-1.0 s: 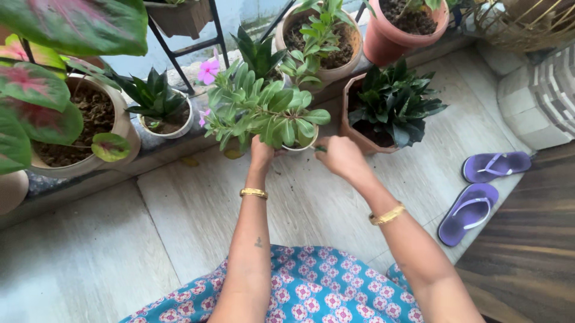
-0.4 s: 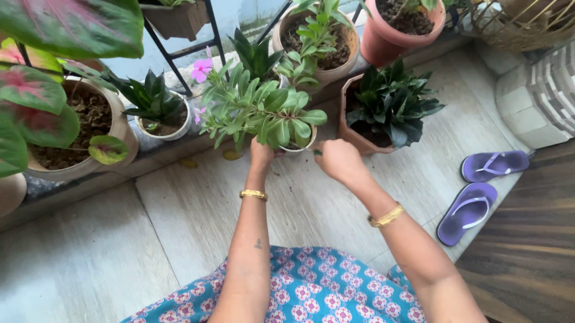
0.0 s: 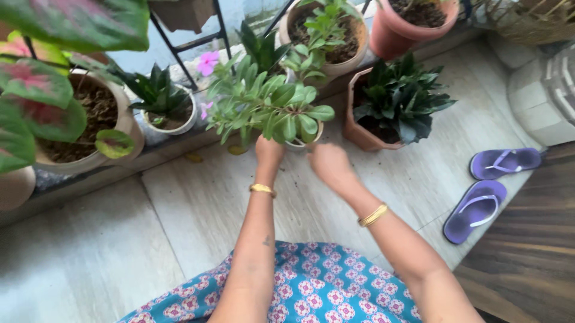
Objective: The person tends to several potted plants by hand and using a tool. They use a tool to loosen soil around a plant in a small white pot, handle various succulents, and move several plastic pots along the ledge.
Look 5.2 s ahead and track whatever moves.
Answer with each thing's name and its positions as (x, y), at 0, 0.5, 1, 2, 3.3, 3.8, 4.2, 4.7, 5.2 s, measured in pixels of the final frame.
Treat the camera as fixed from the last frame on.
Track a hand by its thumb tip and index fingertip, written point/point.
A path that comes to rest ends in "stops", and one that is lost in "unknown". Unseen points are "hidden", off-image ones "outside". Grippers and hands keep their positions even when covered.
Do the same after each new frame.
thin green-handled digging tool: (309, 149) (310, 149) (306, 145) (310, 147) (310, 147) (297, 149) hidden hidden hidden
left hand: (281, 132)/(281, 128) (279, 131)/(279, 129) (274, 117)/(281, 124) (277, 120)/(282, 126) stops

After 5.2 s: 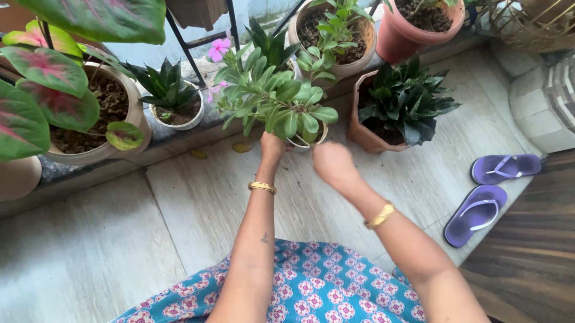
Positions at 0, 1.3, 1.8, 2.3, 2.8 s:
left hand: (282, 122)/(286, 127) (284, 124)/(286, 124) (283, 126)/(284, 121) (288, 139)/(285, 131) (277, 125)/(275, 123)
right hand: (319, 155)/(320, 158) (305, 149)/(305, 152) (334, 157)/(334, 157) (335, 156)/(337, 155) (339, 148)/(339, 149)

